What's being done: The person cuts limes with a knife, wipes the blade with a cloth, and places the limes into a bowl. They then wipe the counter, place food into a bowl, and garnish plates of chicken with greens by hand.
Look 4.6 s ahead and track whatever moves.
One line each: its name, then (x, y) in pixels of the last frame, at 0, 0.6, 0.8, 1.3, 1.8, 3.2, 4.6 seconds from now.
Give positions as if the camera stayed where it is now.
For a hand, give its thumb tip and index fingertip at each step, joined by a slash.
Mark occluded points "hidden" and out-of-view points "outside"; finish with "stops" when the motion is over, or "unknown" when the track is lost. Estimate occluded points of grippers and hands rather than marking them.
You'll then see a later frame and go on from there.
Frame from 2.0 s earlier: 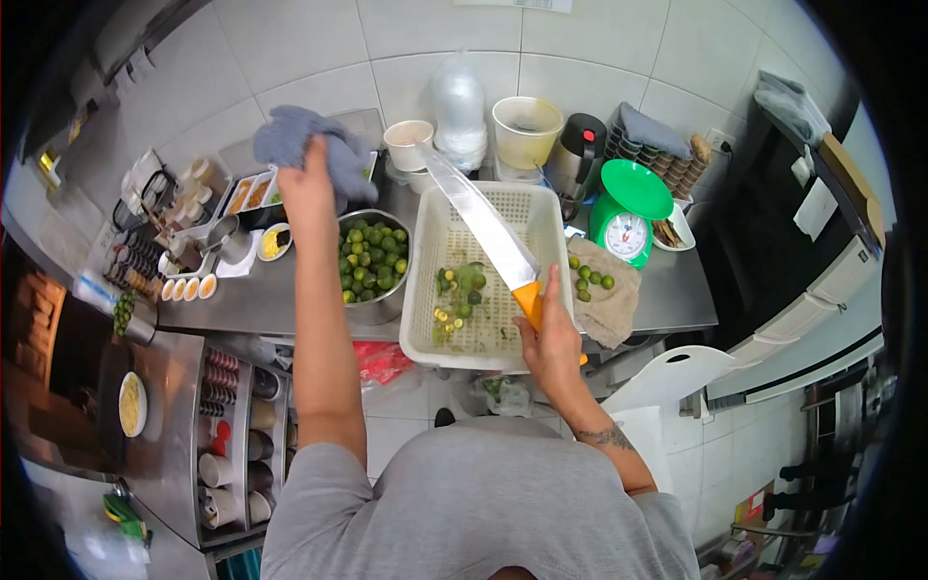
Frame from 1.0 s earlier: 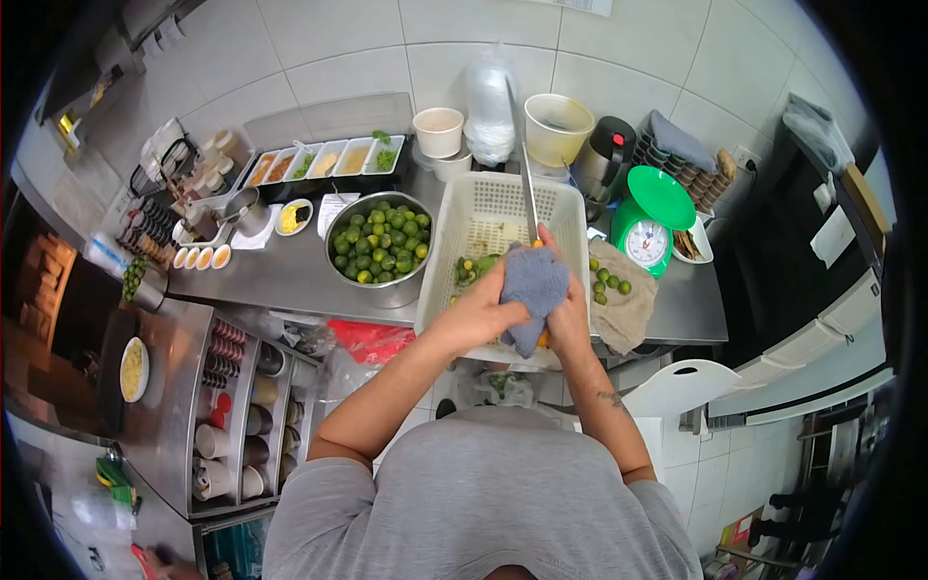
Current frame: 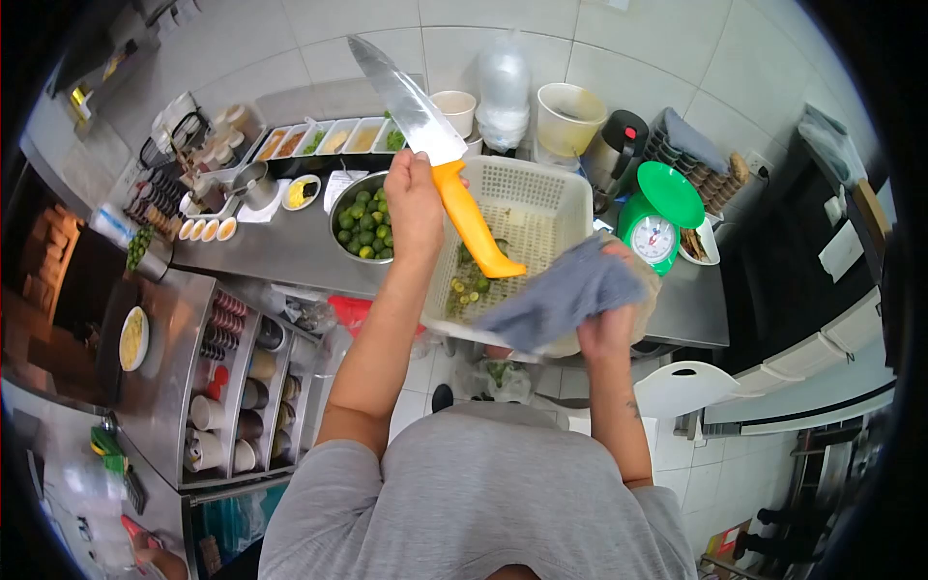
large knife with yellow handle: (436, 148) (293, 227) (220, 338) (327, 382) (353, 348) hidden hidden
blue-grey cloth: (566, 296) (500, 311) (489, 332) (318, 343) (353, 372) (463, 397) (530, 518)
white plastic basket: (510, 249) (510, 249) (510, 249) (510, 249) (510, 249) (518, 278) (598, 485)
left hand: (425, 152)/(439, 154) (280, 240)/(293, 240) (235, 349)/(224, 338) (328, 394)/(327, 385) (351, 337)/(354, 336) (331, 339)/(326, 342) (604, 269)/(610, 257)
right hand: (612, 265)/(601, 252) (513, 279)/(497, 261) (521, 274)/(507, 273) (341, 284)/(334, 322) (360, 342)/(357, 347) (503, 376)/(503, 369) (558, 515)/(556, 510)

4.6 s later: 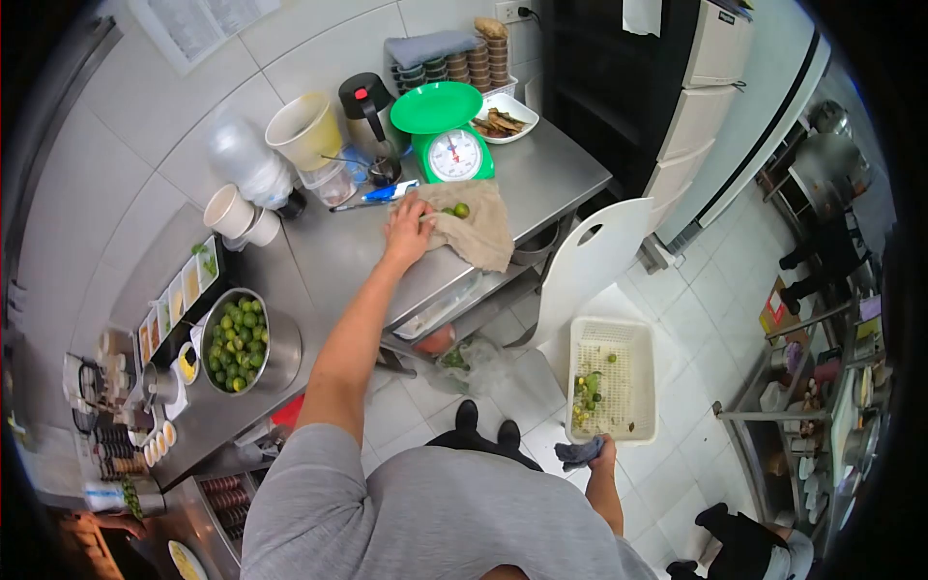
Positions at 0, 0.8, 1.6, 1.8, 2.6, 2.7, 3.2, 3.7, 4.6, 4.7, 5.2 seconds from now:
blue-grey cloth: (579, 452) hidden (643, 421) (637, 416) (572, 374) (555, 348) (384, 258) (382, 270) (343, 276) (457, 296) (406, 266)
beige cloth: (467, 223) (475, 216) (633, 369) (632, 375) (536, 324) (465, 297) (297, 243) (351, 330) (274, 432) (302, 433) (300, 422)
left hand: (430, 221)/(426, 207) (451, 218)/(451, 206) (625, 349)/(627, 349) (631, 350)/(630, 349) (525, 304)/(537, 298) (442, 273)/(455, 258) (303, 235)/(282, 235) (343, 366)/(342, 355) (248, 413)/(243, 404) (276, 420)/(271, 410) (269, 402)/(272, 402)
right hand: (600, 431)/(595, 428) (489, 252)/(515, 212) (642, 383)/(649, 359) (644, 388)/(642, 386) (574, 313)/(564, 311) (555, 282)/(541, 285) (386, 266)/(388, 243) (369, 233)/(370, 242) (321, 251)/(325, 221) (432, 273)/(438, 239) (365, 233)/(368, 222)

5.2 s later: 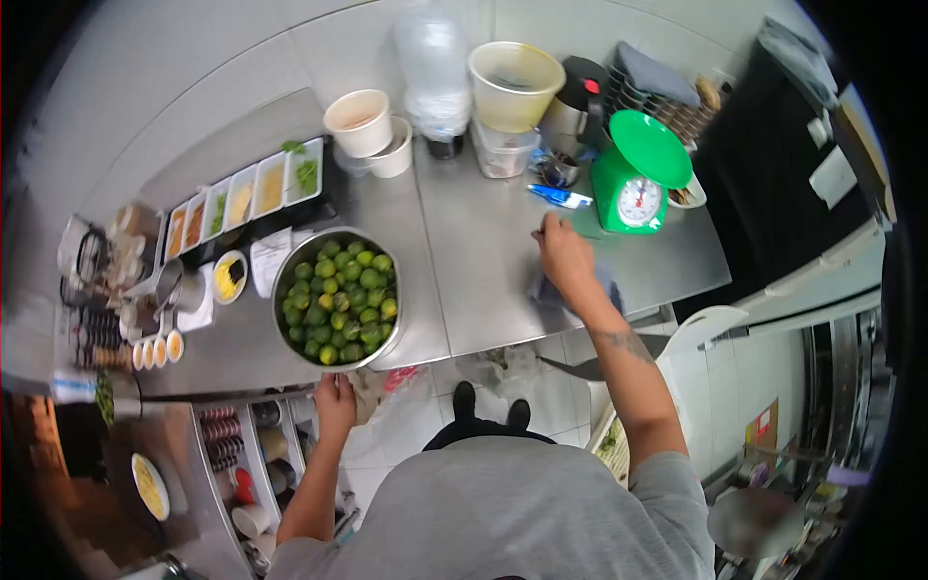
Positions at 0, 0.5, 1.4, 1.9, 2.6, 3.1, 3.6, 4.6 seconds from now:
blue-grey cloth: (571, 294) (460, 318) (572, 346) (602, 336) (473, 326) (430, 212) (415, 233) (650, 355)
beige cloth: (360, 394) (331, 366) (410, 270) (397, 260) (378, 199) (382, 192) (391, 212) (417, 308)
steel pot full of limes: (338, 300) (360, 294) (536, 269) (589, 258) stops
left hand: (341, 372)/(342, 370) (310, 340)/(305, 310) (428, 256)/(431, 237) (476, 207)/(477, 193) (373, 192)/(357, 174) (384, 190)/(369, 165) (397, 233)/(387, 201) (557, 291)/(560, 287)
right hand: (540, 237)/(548, 227) (431, 266)/(436, 260) (592, 299)/(605, 305) (638, 295)/(642, 304) (457, 258)/(460, 242) (402, 144)/(419, 136) (416, 165)/(422, 162) (664, 333)/(693, 310)

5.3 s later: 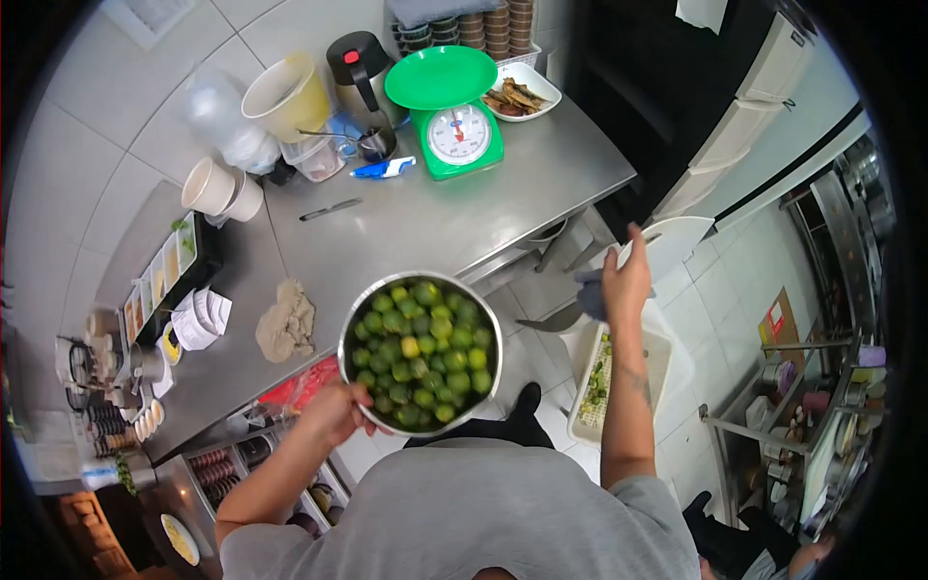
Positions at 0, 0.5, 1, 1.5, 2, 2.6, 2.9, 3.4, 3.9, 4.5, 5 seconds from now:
blue-grey cloth: (593, 294) (520, 273) (525, 321) (528, 388) (624, 349) (636, 289) (610, 254) (593, 288) (390, 295) (637, 310) (623, 342)
beige cloth: (286, 322) (286, 322) (286, 322) (286, 322) (286, 322) (286, 322) (286, 322) (286, 322) (257, 283) (231, 374) (209, 380)
steel pot full of limes: (420, 354) (453, 377) (443, 372) (460, 352) (541, 268) hidden hidden hidden hidden hidden hidden
empty steel pot: hidden hidden (541, 264) (525, 316) (602, 248) (601, 196) (576, 176) (545, 198) (336, 230) stops
white plastic chair: (660, 251) (490, 324) stops
left hand: (367, 399)/(381, 385) (414, 409)/(421, 393) (412, 397)/(420, 390) (439, 370)/(447, 362) (516, 268)/(521, 268) (523, 233)/(526, 235) (522, 228)/(523, 232) (409, 345)/(421, 329) (270, 271)/(255, 254) (238, 367)/(221, 353) (217, 377)/(206, 362)
right hand: (615, 247)/(634, 223) (535, 234)/(539, 243) (549, 289)/(555, 297) (559, 351)/(562, 355) (659, 298)/(658, 294) (669, 232)/(661, 237) (637, 206)/(629, 203) (609, 231)/(605, 235) (374, 236)/(380, 246) (657, 291)/(674, 298) (641, 311)/(640, 322)

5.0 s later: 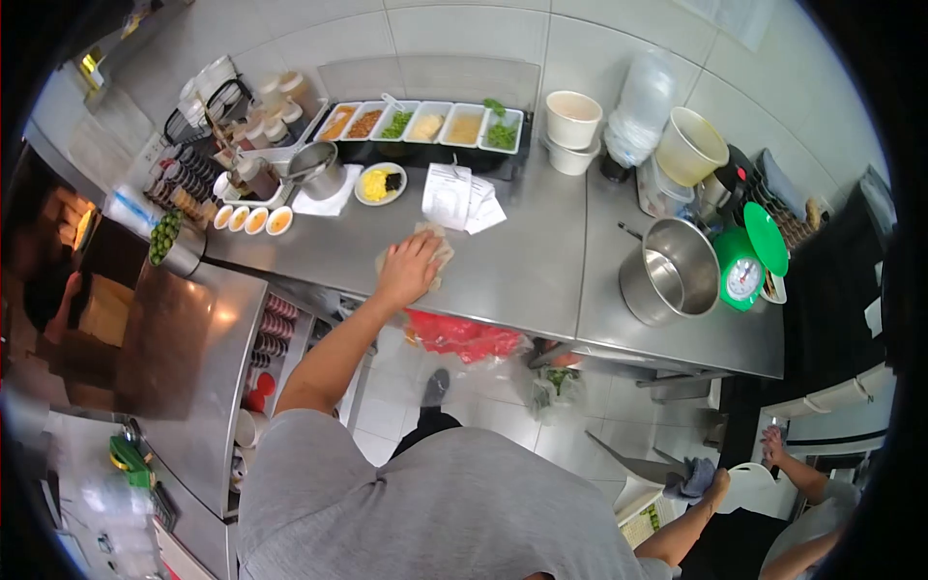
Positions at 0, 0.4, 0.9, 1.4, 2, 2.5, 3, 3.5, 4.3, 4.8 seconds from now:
blue-grey cloth: (693, 478) (661, 480) (591, 337) (555, 251) stops
beige cloth: (416, 257) (392, 236) stops
white paper bowl with pale residue: (573, 117) (573, 117) (574, 112) (526, 171) (487, 219) (488, 215) (424, 183) stops
white paper bowl of fried brown topping: (571, 154) (571, 154) (571, 154) (571, 154) (571, 154) (573, 146) (500, 92) (395, 93) (368, 89) (372, 87)
left hand: (436, 263)/(437, 240) (407, 241)/(410, 222) (557, 125)/(562, 109) (520, 198)/(532, 183) (484, 258)/(492, 249) (490, 247)/(498, 232) (363, 125)/(369, 120) (349, 100)/(353, 101) (364, 106)/(381, 90) (364, 102)/(375, 92)
right hand: (722, 465)/(714, 472) (691, 468)/(685, 474) (631, 297)/(632, 294) (587, 155)/(589, 164) (599, 201)/(601, 201) (586, 148)/(587, 158) (523, 101)/(517, 107) (402, 94)/(420, 91) (362, 96)/(391, 77) (358, 101)/(386, 74)

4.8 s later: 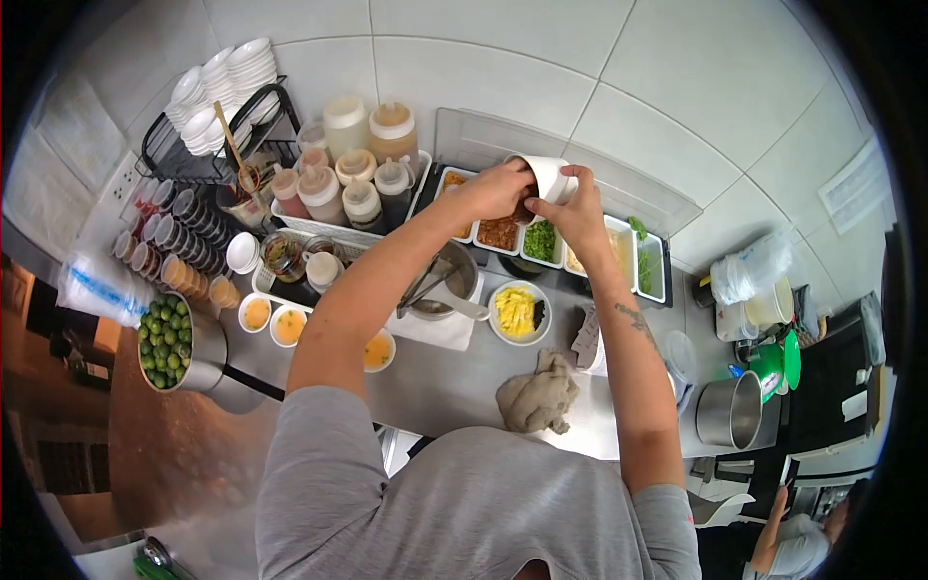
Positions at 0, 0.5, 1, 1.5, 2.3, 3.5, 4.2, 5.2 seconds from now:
white paper bowl of fried brown topping: (544, 184) (526, 182) (534, 182) (549, 185) (562, 194) (556, 194) (555, 187) (581, 200)
left hand: (519, 198)/(536, 186) (518, 214)/(527, 195) (516, 208)/(526, 193) (516, 197)/(528, 189) (500, 208)/(506, 199) (504, 226)/(510, 216) (537, 218)/(550, 201) (498, 207)/(505, 203)
right hand: (528, 205)/(566, 171) (516, 209)/(551, 167) (519, 208)/(558, 168) (532, 210)/(577, 182) (554, 214)/(594, 201) (542, 220)/(587, 198) (543, 220)/(583, 196) (567, 222)/(602, 213)

